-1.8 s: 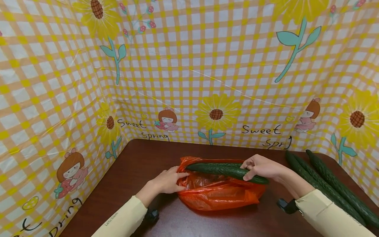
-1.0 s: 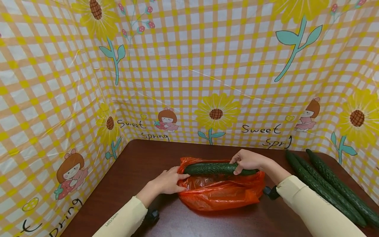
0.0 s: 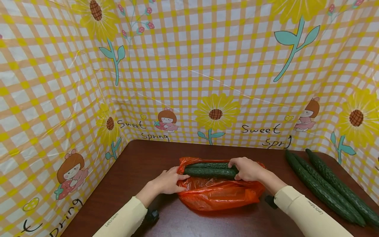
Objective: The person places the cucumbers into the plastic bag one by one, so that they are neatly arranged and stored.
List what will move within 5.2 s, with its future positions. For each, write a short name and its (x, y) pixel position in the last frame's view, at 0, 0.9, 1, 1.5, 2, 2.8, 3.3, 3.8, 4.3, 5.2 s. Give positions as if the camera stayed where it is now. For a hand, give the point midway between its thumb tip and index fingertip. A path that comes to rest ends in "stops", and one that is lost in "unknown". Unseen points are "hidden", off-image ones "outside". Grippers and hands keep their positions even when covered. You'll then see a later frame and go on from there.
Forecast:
right hand: (240, 172) (245, 172) (245, 172) (250, 177) (252, 187) (253, 189) (254, 183) (255, 188) (254, 187) (259, 176)

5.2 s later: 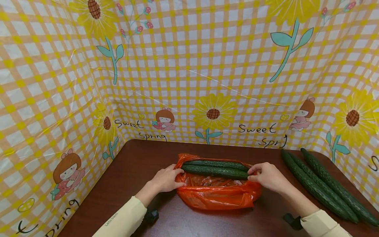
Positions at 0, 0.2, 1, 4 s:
right hand: (256, 175) (263, 174) (297, 173) unknown

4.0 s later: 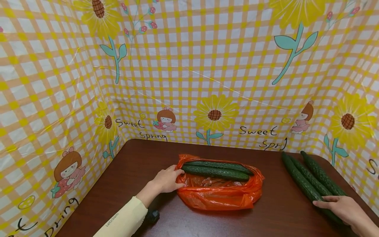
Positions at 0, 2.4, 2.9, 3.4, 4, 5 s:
dark green cucumber: hidden hidden (283, 182) (276, 178) (264, 176) (234, 177)

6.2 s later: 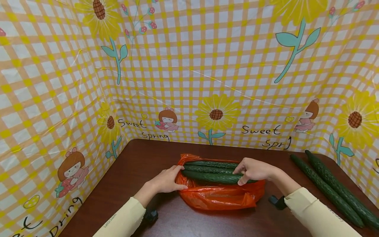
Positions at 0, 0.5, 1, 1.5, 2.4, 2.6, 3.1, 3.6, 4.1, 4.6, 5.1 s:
right hand: (247, 181) (239, 177) (239, 178) (243, 180) (256, 191) (255, 191) (255, 187) (257, 184) (267, 183) (283, 180) (304, 176)

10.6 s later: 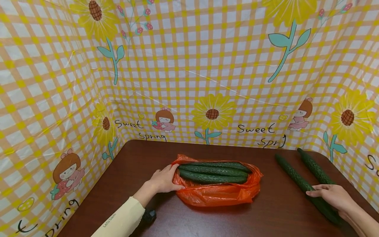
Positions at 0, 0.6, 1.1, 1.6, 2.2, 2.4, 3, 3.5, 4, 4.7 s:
dark green cucumber: hidden hidden hidden (291, 176) (276, 171) (270, 170) (250, 168) (236, 166) (222, 165) (216, 164)

